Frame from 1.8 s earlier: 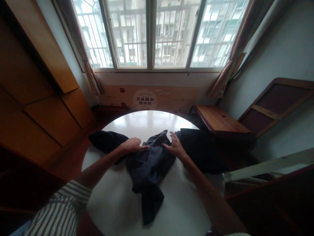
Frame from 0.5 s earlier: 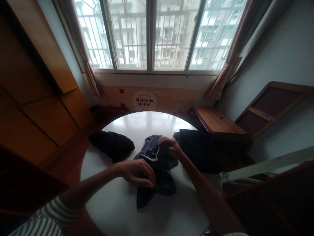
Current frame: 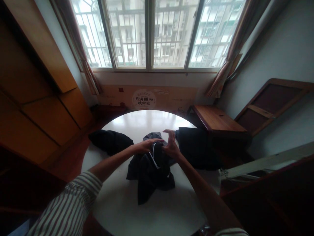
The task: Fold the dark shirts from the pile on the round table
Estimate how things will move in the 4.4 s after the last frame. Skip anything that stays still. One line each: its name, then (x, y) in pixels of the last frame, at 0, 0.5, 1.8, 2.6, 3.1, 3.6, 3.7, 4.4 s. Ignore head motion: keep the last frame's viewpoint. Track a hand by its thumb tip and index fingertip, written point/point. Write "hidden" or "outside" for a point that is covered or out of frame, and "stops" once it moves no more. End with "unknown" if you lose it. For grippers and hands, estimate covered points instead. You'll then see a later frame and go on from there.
dark blue-grey polo shirt with white trim: (151, 167) (145, 149) (155, 135) (158, 143) (159, 142) (160, 141) (161, 140) (156, 145)
left hand: (156, 153)/(163, 146) (140, 121)/(141, 121) (134, 106)/(135, 103) (143, 153)/(137, 160) unknown
right hand: (158, 144)/(163, 133) (156, 153)/(154, 145) (167, 112)/(168, 106) (177, 158)/(173, 159) (149, 192)/(146, 173) (164, 156)/(159, 155) (165, 150)/(160, 151) (191, 178)/(175, 171)

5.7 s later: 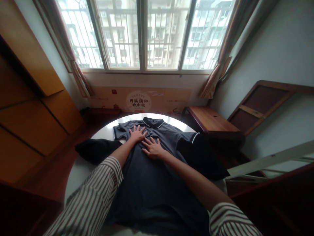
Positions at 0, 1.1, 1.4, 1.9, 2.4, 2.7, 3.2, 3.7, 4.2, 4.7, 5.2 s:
dark blue-grey polo shirt with white trim: (153, 167) (156, 161) (156, 161) (156, 161) (156, 161) (156, 160) (153, 159) (151, 160) (153, 160) (152, 160) (153, 163)
crumpled black garment: (97, 150) (97, 150) (97, 150) (97, 150) (97, 150) (97, 150) (97, 150) (97, 150) (97, 150) (97, 150) (104, 157)
right hand: (142, 150)/(141, 142) (180, 128)/(186, 127) unknown

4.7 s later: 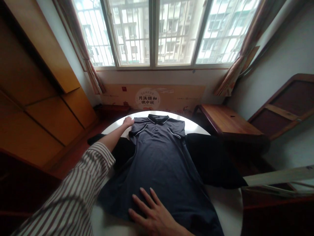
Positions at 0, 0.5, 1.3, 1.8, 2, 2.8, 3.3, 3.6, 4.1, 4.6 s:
dark blue-grey polo shirt with white trim: (158, 159) (158, 163) (157, 164) (154, 167) (153, 170) (153, 172) (153, 168) (154, 163) (151, 163) (151, 162)
crumpled black garment: (121, 150) (113, 151) (100, 144) stops
left hand: (135, 120)/(133, 120) (116, 154)/(115, 144) (119, 178)/(115, 185) (102, 173)/(103, 176) (94, 186)/(93, 189) (118, 201)/(125, 181) unknown
right hand: outside/(128, 212) outside/(128, 212) (206, 230)/(191, 217) (218, 229)/(197, 218) outside/(200, 231) outside (166, 136)/(164, 135) (154, 130)/(156, 126) (152, 136)/(152, 130) (199, 196)/(199, 183)

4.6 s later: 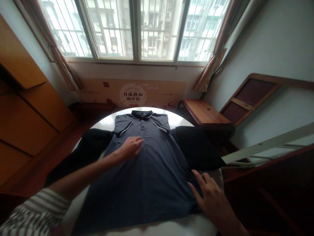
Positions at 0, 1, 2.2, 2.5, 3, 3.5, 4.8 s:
dark blue-grey polo shirt with white trim: (144, 159) (142, 167) (141, 164) (142, 165) (142, 166) (142, 160) (142, 163)
left hand: (141, 146)/(144, 142) outside/(79, 234) outside/(131, 212) outside (121, 120)/(121, 121) (114, 119)/(112, 119) unknown
right hand: (190, 182)/(189, 171) (207, 230)/(200, 221) (152, 178)/(152, 166) outside (168, 131)/(165, 132) (164, 118)/(165, 118) (165, 137)/(166, 135)

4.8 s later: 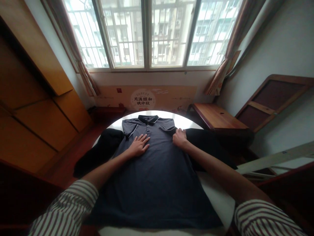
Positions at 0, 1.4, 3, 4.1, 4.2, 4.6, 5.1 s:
dark blue-grey polo shirt with white trim: (151, 163) (149, 161) (150, 160) (171, 169) (171, 169) (173, 169) (168, 172)
right hand: (174, 139)/(174, 137) (171, 122)/(168, 121) (100, 196)/(99, 197) (212, 230)/(209, 225) (209, 215)/(207, 206) (201, 200)/(194, 185) (204, 207)/(196, 195)

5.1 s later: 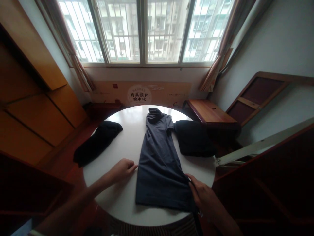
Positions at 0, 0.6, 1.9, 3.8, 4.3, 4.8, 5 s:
dark blue-grey polo shirt with white trim: (160, 157) (156, 151) (150, 153) (149, 156) (155, 144) (157, 137) (156, 140)
left hand: (138, 166)/(131, 174) (168, 133)/(164, 125) (132, 123)/(132, 120) (135, 116)/(133, 114) (134, 100)/(135, 99) (149, 154)/(149, 144) (136, 172)/(141, 158)
right hand: (189, 182)/(184, 175) (137, 175)/(137, 172) (158, 129)/(159, 126) unknown

